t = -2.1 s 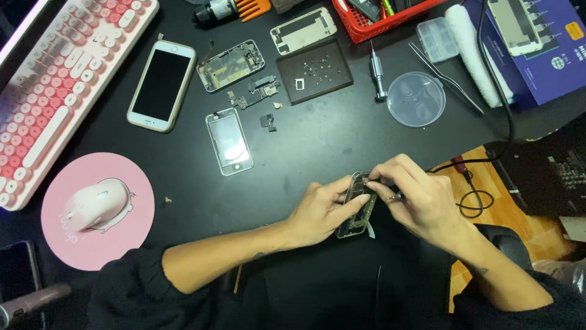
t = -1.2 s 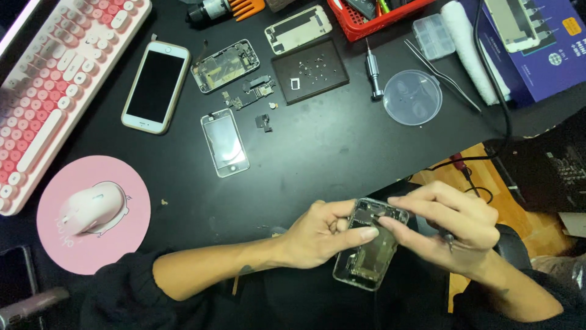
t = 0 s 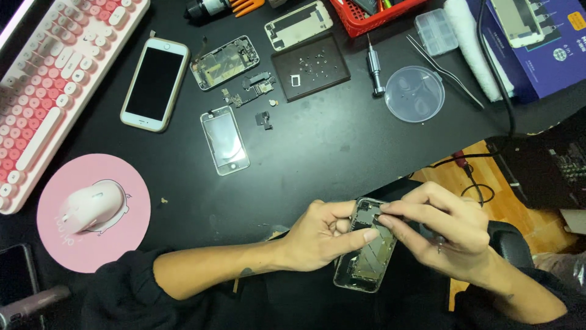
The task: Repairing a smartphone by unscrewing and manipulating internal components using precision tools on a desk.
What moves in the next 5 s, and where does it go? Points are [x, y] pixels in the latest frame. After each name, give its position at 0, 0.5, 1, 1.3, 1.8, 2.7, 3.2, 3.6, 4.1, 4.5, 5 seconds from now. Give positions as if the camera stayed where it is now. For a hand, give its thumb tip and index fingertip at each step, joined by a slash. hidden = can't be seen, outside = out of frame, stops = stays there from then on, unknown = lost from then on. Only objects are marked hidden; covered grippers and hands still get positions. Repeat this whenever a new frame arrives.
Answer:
opened smartphone chassis: [365, 245] [366, 241] [360, 226] [356, 221] [355, 221] [349, 216] [353, 204] [344, 176] [335, 172] stops
black precision screwdriver: [440, 244] [436, 239] [410, 235] [399, 226] [383, 218] [428, 210] [426, 190] [398, 137] [373, 67] [367, 54] [365, 54]
left hand: [372, 234]/[376, 228] [373, 233]/[385, 216] [365, 224]/[375, 188] [360, 219]/[369, 185] [361, 216]/[371, 187] [354, 187]/[370, 194] [348, 182]/[368, 178] [358, 201]/[354, 148] [347, 191]/[341, 144] [352, 188]/[347, 146] [353, 189]/[349, 150]
right hand: [382, 217]/[384, 206] [382, 217]/[382, 207] [375, 204]/[374, 200] [370, 204]/[373, 192] [393, 206]/[375, 203] [379, 208]/[376, 178] [387, 206]/[390, 162] [388, 146]/[373, 118] [373, 57]/[378, 57] [358, 47]/[367, 42] [358, 52]/[369, 34]

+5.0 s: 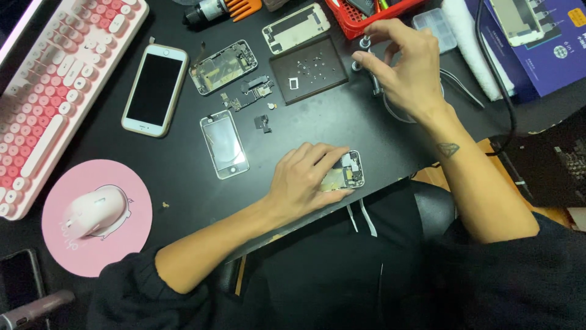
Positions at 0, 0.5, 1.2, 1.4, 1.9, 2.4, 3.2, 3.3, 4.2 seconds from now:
long angled metal tweezers: [449, 75] [449, 75] [463, 104] [430, 165] [428, 172] stops
left hand: [352, 190]/[347, 150] [352, 196]/[347, 152] [354, 195]/[344, 157] [354, 198]/[344, 157] [354, 198]/[345, 157] [355, 199]/[347, 158] [354, 202]/[350, 162] [355, 203]/[350, 161] [355, 208]/[353, 165]
right hand: [354, 53]/[365, 34] [455, 49]/[460, 53] [459, 111]/[451, 99] [417, 164]/[422, 154] [423, 171]/[433, 166] [421, 173]/[430, 167] [423, 173]/[425, 160] [425, 172]/[424, 161] [425, 177]/[423, 167]

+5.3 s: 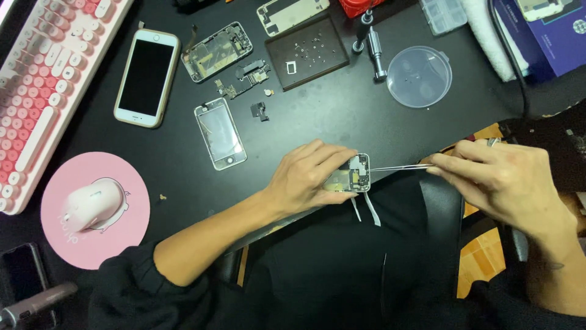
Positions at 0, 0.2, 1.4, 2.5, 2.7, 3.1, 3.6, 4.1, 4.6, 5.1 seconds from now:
opened smartphone chassis: [342, 173] [343, 175] [352, 205] [365, 258] [360, 240] [353, 229] [355, 227] [355, 221] [355, 216] [354, 209]
long angled metal tweezers: [432, 167] [433, 168] [452, 182] [435, 243] [437, 238] [443, 223] [443, 222] [436, 208] [435, 212] [433, 213]
left hand: [356, 196]/[352, 152] [357, 198]/[355, 154] [371, 203]/[365, 172] [385, 244]/[402, 210] [372, 228]/[382, 201] [361, 222]/[365, 191] [363, 214]/[370, 187] [363, 203]/[371, 181] [362, 203]/[370, 177] [360, 199]/[368, 176]
right hand: [435, 171]/[429, 156] [435, 171]/[428, 159] [444, 188]/[442, 181] [413, 260]/[404, 235] [446, 241]/[432, 219] [449, 238]/[449, 207] [449, 244]/[450, 208] [439, 209]/[445, 198] [438, 220]/[444, 202] [435, 226]/[441, 199]

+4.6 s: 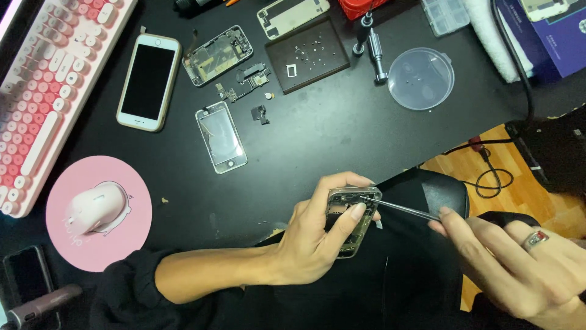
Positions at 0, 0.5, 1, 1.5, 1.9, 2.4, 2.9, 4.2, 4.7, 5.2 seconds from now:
opened smartphone chassis: [352, 222] [352, 214] [352, 231] [352, 233] [332, 176] [320, 162] [327, 154] stops
black precision screwdriver: [363, 35] [363, 35] [363, 35] [363, 35] [363, 35] [363, 35] [363, 35] [401, 127] [379, 135] [361, 142]
long angled metal tweezers: [434, 217] [432, 219] [436, 218] [435, 213] [444, 182] hidden hidden hidden hidden hidden
left hand: [358, 209]/[367, 182] [357, 205]/[366, 181] [360, 218]/[369, 193] [361, 214]/[371, 189] [341, 159]/[349, 152] [344, 167]/[330, 130] [344, 180]/[332, 131] [343, 172]/[335, 145] stops
right hand: [437, 226]/[443, 208] [434, 231]/[440, 204] [448, 228]/[442, 208] [443, 223]/[442, 211] [454, 191]/[460, 185] [582, 16]/[577, 5] [561, 0]/[547, 35] [387, 141]/[384, 130] [376, 141]/[378, 133] [356, 143]/[385, 142]

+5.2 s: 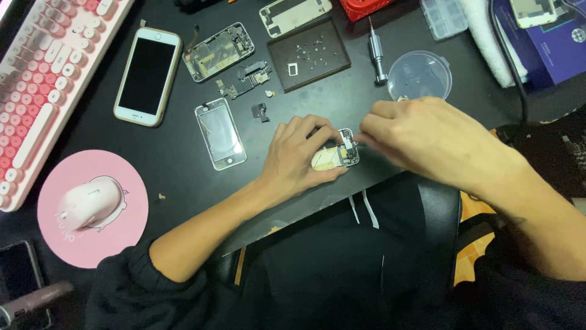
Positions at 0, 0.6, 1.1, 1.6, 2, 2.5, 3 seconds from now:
right hand: [358, 141]/[387, 141] [368, 155]/[349, 133] [350, 135]/[380, 133] [377, 155]/[349, 134] [389, 143]/[344, 142] [367, 160]/[350, 138] [352, 160]/[358, 139]

